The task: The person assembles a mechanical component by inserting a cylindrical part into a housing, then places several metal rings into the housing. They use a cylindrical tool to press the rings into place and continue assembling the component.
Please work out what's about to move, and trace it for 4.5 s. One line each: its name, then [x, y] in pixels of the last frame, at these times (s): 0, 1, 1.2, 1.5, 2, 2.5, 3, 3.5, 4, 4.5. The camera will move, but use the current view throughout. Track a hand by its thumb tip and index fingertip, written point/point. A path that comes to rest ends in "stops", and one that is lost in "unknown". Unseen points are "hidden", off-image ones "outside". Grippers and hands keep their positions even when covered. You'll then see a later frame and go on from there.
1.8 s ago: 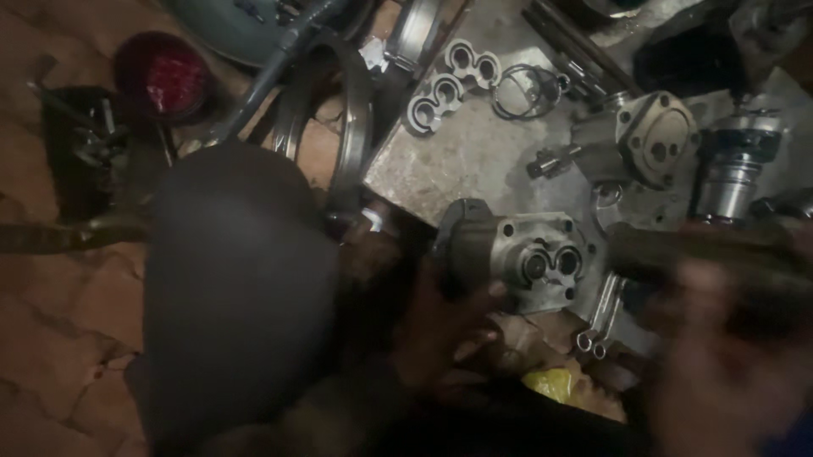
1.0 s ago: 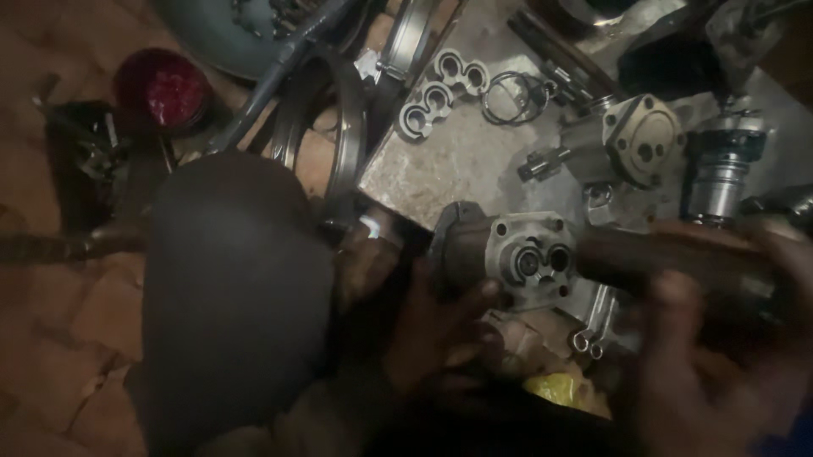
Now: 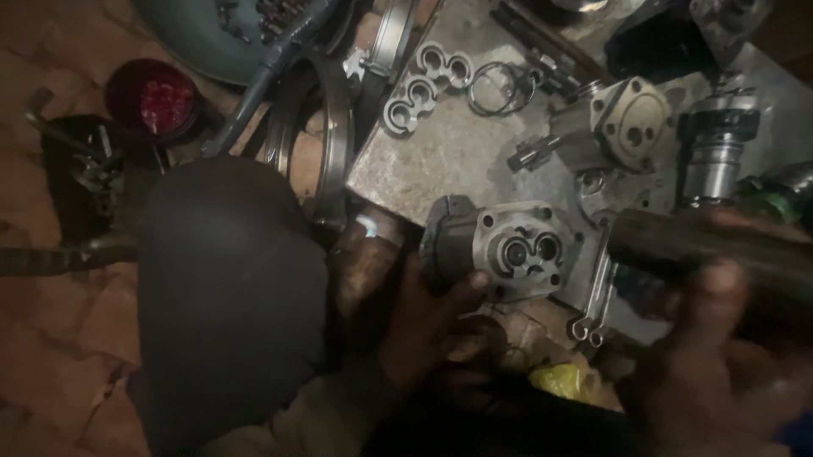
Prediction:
hollow steel cylinder: [711, 258] [695, 276] [670, 280] [776, 268] [646, 245] [622, 226] [571, 303] [662, 309] [590, 255] [590, 259]
gear pump housing with dark flange: [500, 250] [506, 249] [506, 244] [508, 242] [499, 250] [492, 246] [488, 249] [495, 254] [483, 258] [482, 254]
left hand: [474, 284]/[451, 254] [486, 273]/[474, 230] [478, 270]/[469, 235] [479, 265]/[465, 235] [479, 274]/[476, 233] [476, 281]/[473, 245] [477, 273]/[474, 239] [474, 282]/[463, 243] [473, 276]/[469, 231] [474, 276]/[474, 237]
right hand: [668, 260]/[735, 227] [755, 232]/[714, 222] [741, 238]/[731, 241] [720, 189]/[725, 208] [664, 196]/[670, 211] [624, 184]/[630, 202] [584, 246]/[602, 257] [649, 272]/[668, 261] [595, 225]/[601, 229] [592, 204]/[604, 207]

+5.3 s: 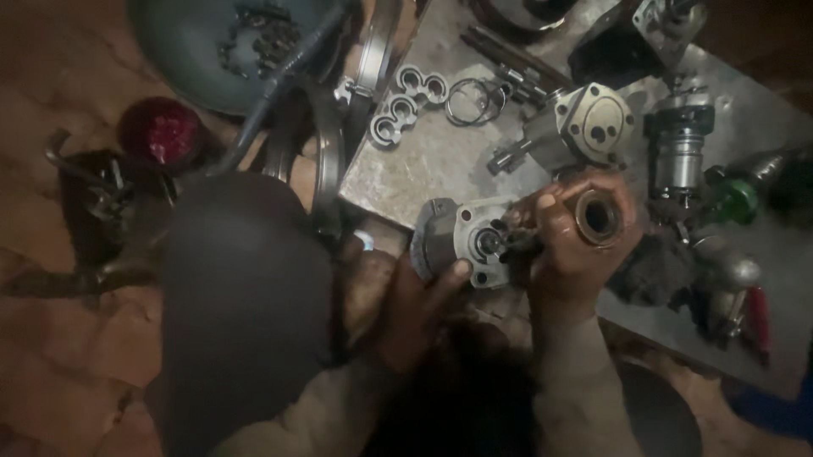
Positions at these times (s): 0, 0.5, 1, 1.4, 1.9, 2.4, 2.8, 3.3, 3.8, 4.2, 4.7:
hollow steel cylinder: [569, 226] [573, 226] [623, 232] [640, 256] [658, 236] [718, 202] [659, 180] [680, 181] [665, 203] stops
gear pump housing with dark flange: [475, 242] [477, 242] [486, 239] [496, 237] [506, 232] [500, 234] [496, 236] [496, 232] [507, 233] stops
black rubber O-ring: [474, 102] [474, 102] [474, 102] [474, 102] [474, 102] [474, 102] [474, 102] [474, 102] [474, 102] [478, 91] [576, 206]
left hand: [465, 266]/[465, 226] [463, 268]/[461, 222] [467, 262]/[465, 226] [468, 260]/[450, 234] [469, 254]/[457, 227] [467, 263]/[451, 237] [485, 276]/[448, 254] [463, 276]/[418, 243] [506, 18]/outside [479, 72]/[475, 60] [599, 181]/[583, 179]
right hand: [551, 202]/[562, 204] [561, 202]/[570, 203] [610, 208]/[627, 209] [655, 229]/[664, 233] [678, 204]/[691, 217] [737, 167]/[747, 178] [684, 159]/[691, 166] [673, 161]/[689, 165] [584, 216]/[592, 193] [579, 212]/[584, 195] [635, 191]/[619, 180]

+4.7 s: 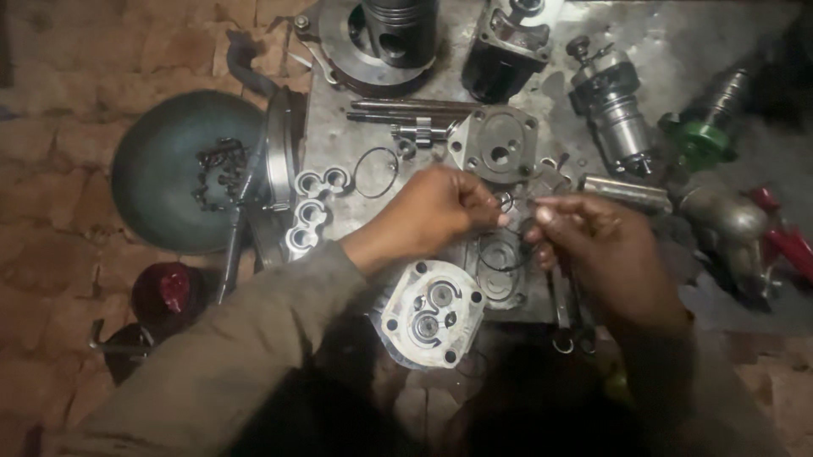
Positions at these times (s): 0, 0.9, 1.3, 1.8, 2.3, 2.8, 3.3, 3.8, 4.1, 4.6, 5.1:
black rubber O-ring: [503, 246] [494, 269] [494, 267] [492, 263] [493, 266] [495, 275] [493, 267] [495, 266] [493, 264] [494, 266] [491, 272]
left hand: [503, 222]/[495, 221] [515, 439]/[513, 401] [495, 397]/[493, 354] [476, 415]/[491, 352] [466, 423]/[484, 370] [493, 383]/[495, 361] [493, 368]/[497, 344] [483, 383]/[500, 344] [481, 383]/[496, 344] [472, 393]/[488, 353] [489, 365]/[491, 324]
right hand: [544, 219]/[532, 208] [505, 267]/[492, 241] [505, 279]/[497, 240] [511, 305]/[511, 265] [529, 316]/[514, 273] [530, 297]/[512, 264] [530, 285]/[515, 262] [508, 257]/[515, 235] [511, 260]/[515, 226] [512, 237]/[515, 234] [489, 243]/[488, 239]

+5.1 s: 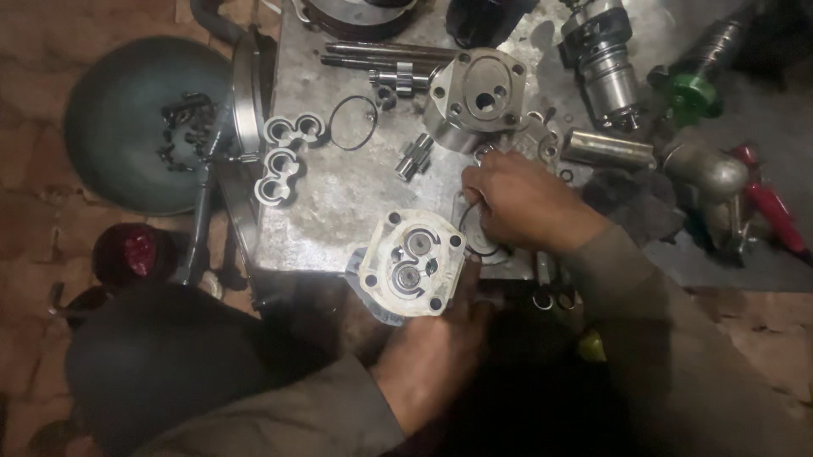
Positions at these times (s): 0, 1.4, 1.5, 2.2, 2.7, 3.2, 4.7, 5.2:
black rubber O-ring: [480, 228] [499, 254] [491, 262] hidden hidden hidden hidden hidden
red-handled pliers: [775, 216] [775, 216] [775, 216] [773, 200] outside [566, 168] [593, 166] [580, 155]
left hand: [477, 323]/[481, 282] [528, 348]/[507, 264] [523, 325]/[518, 272] [491, 325]/[481, 308] [485, 327]/[494, 301] [478, 342]/[489, 295] [475, 350]/[473, 308] [478, 343]/[487, 297]
right hand: [479, 198]/[478, 194] [512, 254]/[505, 256] [511, 267]/[502, 266] [758, 220]/[764, 193] outside [626, 146]/[601, 189] [664, 161]/[619, 189] [638, 149]/[599, 190]

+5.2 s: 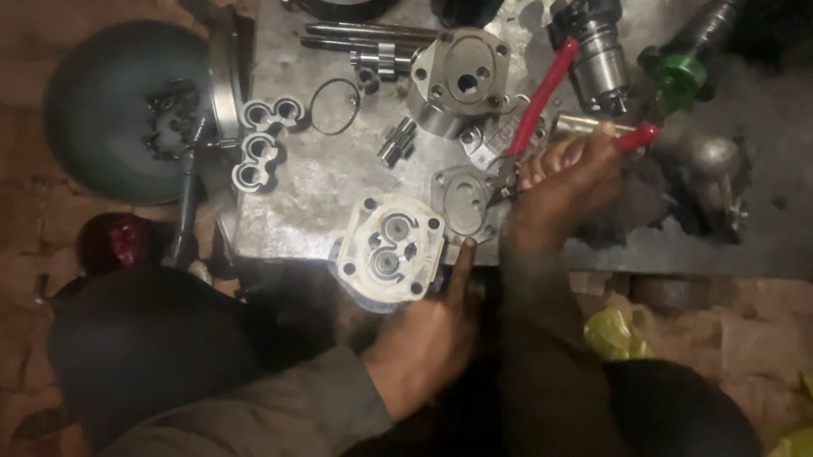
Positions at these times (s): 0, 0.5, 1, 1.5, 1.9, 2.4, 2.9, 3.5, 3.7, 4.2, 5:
black rubber O-ring: hidden hidden hidden hidden hidden hidden hidden [477, 217] [468, 213] [460, 211] [460, 199]
red-handled pliers: [546, 140] outside [746, 166] stops
left hand: [455, 329]/[463, 283] [454, 329]/[457, 291] [453, 335]/[466, 297] [453, 326]/[467, 289] [457, 321]/[461, 284] [449, 332]/[452, 305] [454, 337]/[455, 300] [466, 334]/[465, 283] [485, 334]/[472, 259] [488, 335]/[472, 262] [488, 334]/[468, 281]
right hand: [607, 134]/[570, 175] [809, 43]/outside [640, 184]/[638, 149] [535, 234]/[512, 223] [509, 275]/[491, 254] [521, 306]/[511, 294] [517, 333]/[504, 314] [485, 190]/[483, 177] [468, 188]/[467, 172] [471, 187]/[472, 181] [481, 216]/[457, 185]

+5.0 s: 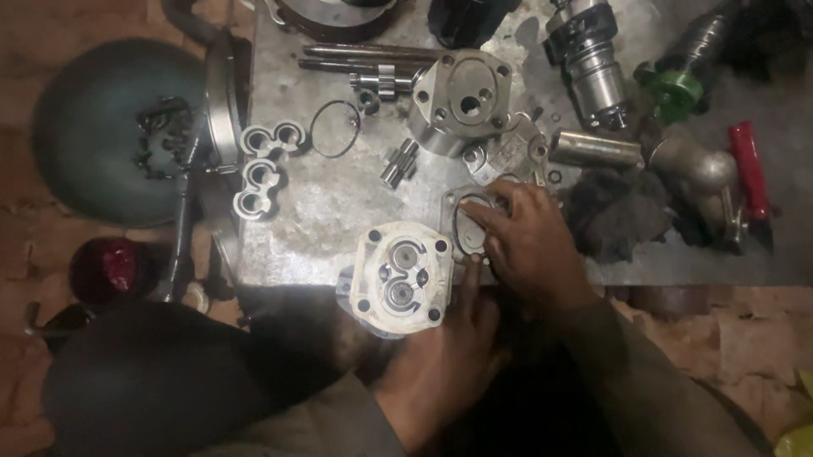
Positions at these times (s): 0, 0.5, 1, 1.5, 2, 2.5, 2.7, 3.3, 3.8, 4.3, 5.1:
left hand: [504, 359]/[482, 305] [510, 359]/[487, 305] [507, 359]/[485, 312] [502, 361]/[486, 303] [495, 346]/[484, 301] [487, 338]/[479, 308] [486, 339]/[477, 306] [508, 366]/[495, 328] [459, 403]/[473, 379] [384, 336]/[385, 296] [371, 326]/[395, 320]
right hand: [493, 237]/[469, 206] [487, 241]/[464, 207] [502, 240]/[493, 202] [513, 296]/[496, 250] [488, 250]/[464, 220] [491, 250]/[466, 222] [491, 247]/[470, 237] [522, 243]/[507, 234] [413, 341]/[431, 211] [429, 332]/[447, 196] [464, 262]/[482, 183]

